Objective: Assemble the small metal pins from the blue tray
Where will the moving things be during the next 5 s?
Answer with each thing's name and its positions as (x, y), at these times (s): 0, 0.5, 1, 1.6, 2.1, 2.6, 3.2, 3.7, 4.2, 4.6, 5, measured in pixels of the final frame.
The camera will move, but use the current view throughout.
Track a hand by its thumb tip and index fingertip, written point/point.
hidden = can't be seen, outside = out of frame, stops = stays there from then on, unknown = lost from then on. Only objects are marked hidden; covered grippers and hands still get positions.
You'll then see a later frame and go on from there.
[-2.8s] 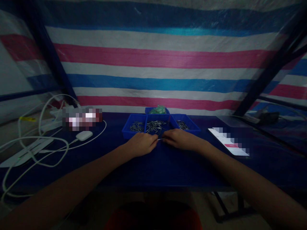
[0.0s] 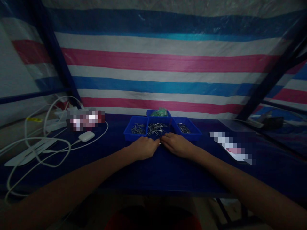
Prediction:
left hand: (158, 145)/(156, 146) (161, 145)/(158, 146) (162, 146)/(162, 144) (161, 146)/(157, 145) (160, 147)/(155, 149) (159, 148)/(156, 149) (162, 148)/(163, 144) (162, 148)/(164, 146) (161, 151)/(163, 149) (160, 147)/(159, 146) (159, 147)/(158, 146)
right hand: (162, 142)/(163, 144) (166, 145)/(165, 147) (164, 146)/(164, 148) (165, 145)/(166, 148) (165, 147)/(167, 150) (167, 147)/(168, 151) (167, 146)/(169, 148) (166, 147)/(167, 149) (165, 148)/(167, 150) (166, 149)/(164, 146) (168, 146)/(169, 147)

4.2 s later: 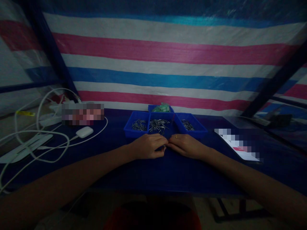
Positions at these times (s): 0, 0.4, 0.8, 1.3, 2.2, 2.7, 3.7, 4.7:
left hand: (164, 149)/(167, 147) (163, 145)/(162, 143) (163, 145)/(161, 144) (162, 143)/(159, 143) (162, 142)/(159, 142) (163, 140)/(161, 139) (162, 143)/(160, 142) (163, 141)/(160, 142)
right hand: (169, 146)/(170, 147) (170, 146)/(167, 144) (172, 144)/(172, 145) stops

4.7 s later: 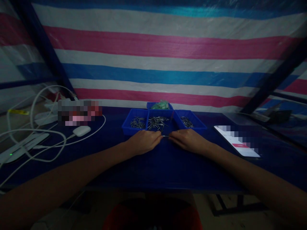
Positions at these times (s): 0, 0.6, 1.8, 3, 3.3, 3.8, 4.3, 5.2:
left hand: (162, 139)/(158, 139) (162, 139)/(161, 138) (160, 137)/(157, 138) (161, 142)/(161, 137) (161, 143)/(162, 137) (163, 148)/(164, 143) (164, 147)/(162, 144) (162, 145)/(161, 143)
right hand: (171, 140)/(171, 140) (171, 140)/(172, 142) (173, 143)/(167, 140) (171, 142)/(165, 137) (171, 142)/(164, 138) (172, 142)/(166, 139) (171, 144)/(170, 144) (171, 142)/(172, 143)

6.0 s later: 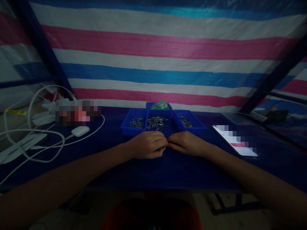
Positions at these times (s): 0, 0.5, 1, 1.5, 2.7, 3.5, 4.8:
left hand: (164, 148)/(167, 148) (163, 146)/(160, 144) (163, 146)/(158, 143) (159, 143)/(156, 143) stops
right hand: (169, 146)/(170, 147) (168, 147)/(168, 146) (168, 145)/(168, 147) (170, 143)/(170, 142) stops

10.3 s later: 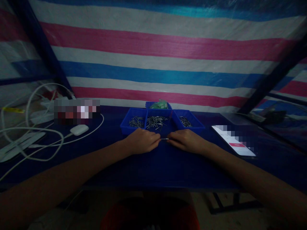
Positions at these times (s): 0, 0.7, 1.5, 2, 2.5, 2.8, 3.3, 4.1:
small metal pin: (164, 139) (164, 138) (164, 137) (163, 137) (164, 137) (164, 138) (169, 128) hidden
right hand: (170, 142)/(171, 142) (170, 141)/(170, 142) (170, 141)/(171, 141) (170, 140)/(168, 139) (171, 139)/(168, 138) (170, 140)/(168, 140) (177, 131)/(174, 130) (188, 117)/(187, 116)

